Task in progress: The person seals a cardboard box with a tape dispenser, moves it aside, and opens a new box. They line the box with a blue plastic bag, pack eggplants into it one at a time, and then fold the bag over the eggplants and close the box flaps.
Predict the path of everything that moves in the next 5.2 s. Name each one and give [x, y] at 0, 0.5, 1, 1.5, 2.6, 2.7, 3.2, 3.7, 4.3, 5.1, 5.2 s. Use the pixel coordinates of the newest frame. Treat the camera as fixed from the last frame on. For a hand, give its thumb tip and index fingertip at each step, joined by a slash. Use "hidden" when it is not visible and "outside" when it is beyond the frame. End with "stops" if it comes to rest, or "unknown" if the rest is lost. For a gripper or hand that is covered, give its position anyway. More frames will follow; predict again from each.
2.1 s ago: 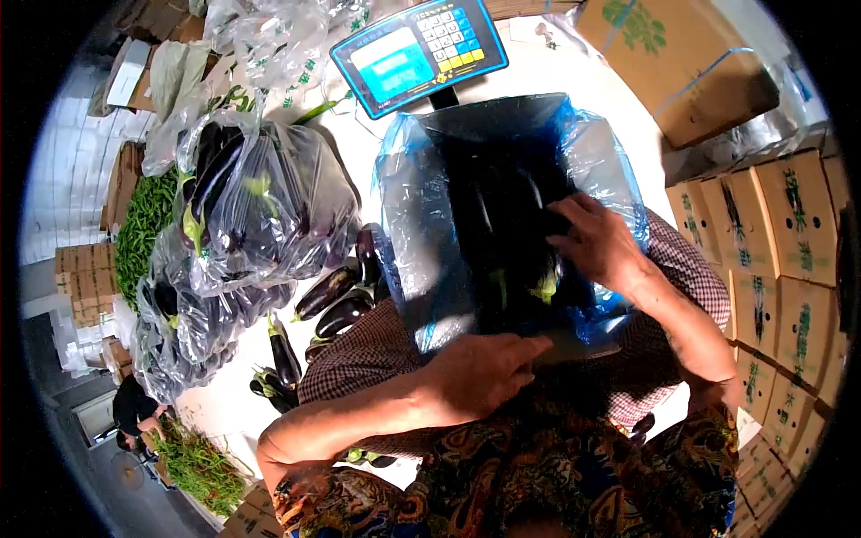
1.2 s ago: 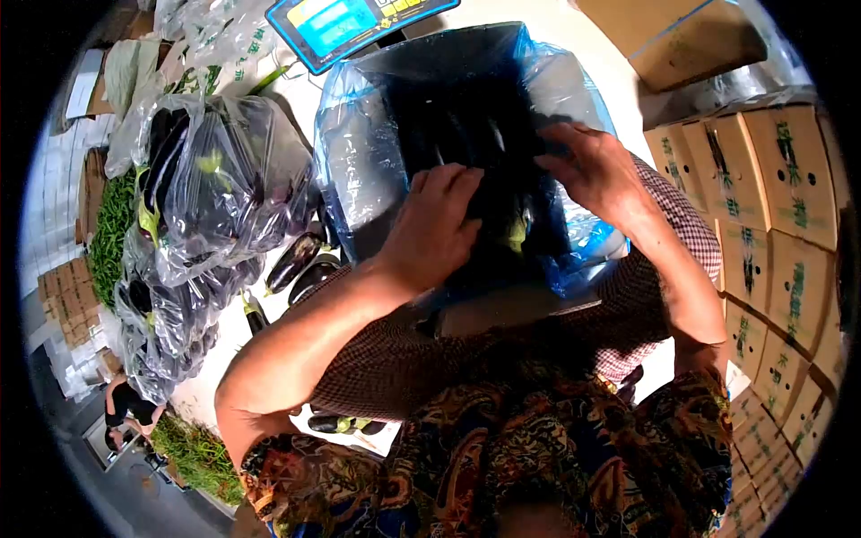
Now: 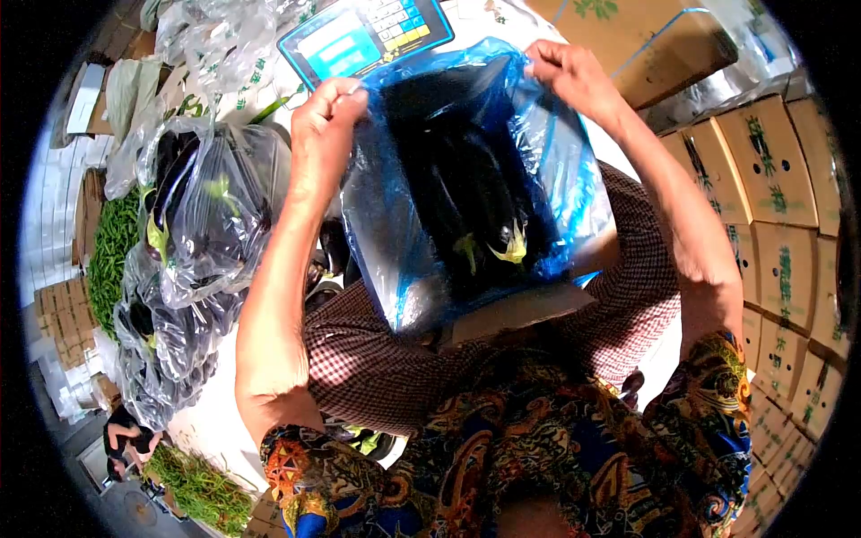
blue plastic bag: [468, 182] [487, 214] [488, 235] [475, 240] [501, 221] [503, 209] [489, 211] stops
left hand: [363, 100]/[366, 94] [397, 185]/[374, 139] [363, 253]/[357, 248] [437, 312]/[431, 285] [452, 190]/[444, 125] [467, 180]/[459, 121] [492, 242]/[494, 239] [500, 238]/[508, 224] [503, 273]/[506, 264] [461, 250]/[466, 240] [467, 248]/[476, 235]
right hand: [531, 73]/[534, 72] [571, 141]/[594, 104] [567, 206]/[557, 201] [568, 256]/[558, 224] [551, 243]/[537, 220] [546, 249]/[533, 231] [536, 219]/[524, 206] [528, 233]/[521, 222] [541, 268]/[544, 271] [513, 262]/[486, 234] [513, 265]/[498, 246]

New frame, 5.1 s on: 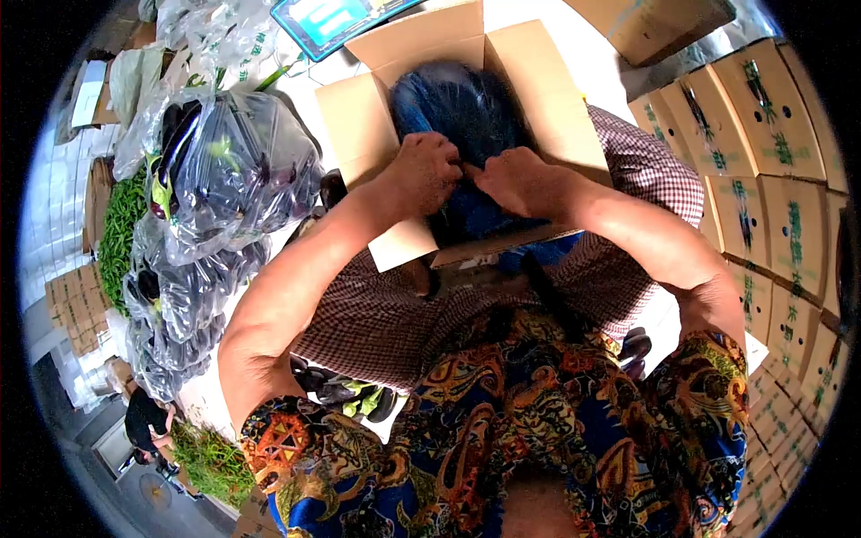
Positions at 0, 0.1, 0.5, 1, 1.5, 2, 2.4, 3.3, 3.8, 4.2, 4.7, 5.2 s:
cardboard box: [460, 137] [460, 137] [466, 141] [466, 142] [469, 153] [468, 149] [468, 150] [470, 155] [470, 155] [468, 148] [475, 145] [442, 150]
blue plastic bag: [460, 132] [461, 126] [459, 124] [459, 124] [455, 154] [446, 150] [448, 147] [445, 145] [441, 146] [435, 139] stops
left hand: [447, 185]/[452, 175] [451, 180]/[461, 167] [406, 46]/[408, 17] [466, 154]/[446, 89] [435, 154]/[447, 90] [428, 146]/[445, 89] [426, 140]/[444, 87] [422, 129]/[443, 86] [419, 130]/[444, 87] [452, 147]/[448, 86] [463, 181]/[453, 95] [395, 115]/[371, 66]
right hand: [501, 196]/[472, 169] [501, 199]/[485, 181] [513, 253]/[506, 234] [496, 190]/[498, 176] [472, 215]/[472, 198] [440, 200]/[450, 204] [434, 208]/[449, 186] [459, 211]/[439, 206] [448, 210]/[429, 199] [483, 210]/[484, 195] [542, 117]/[567, 77] [500, 242]/[490, 148]

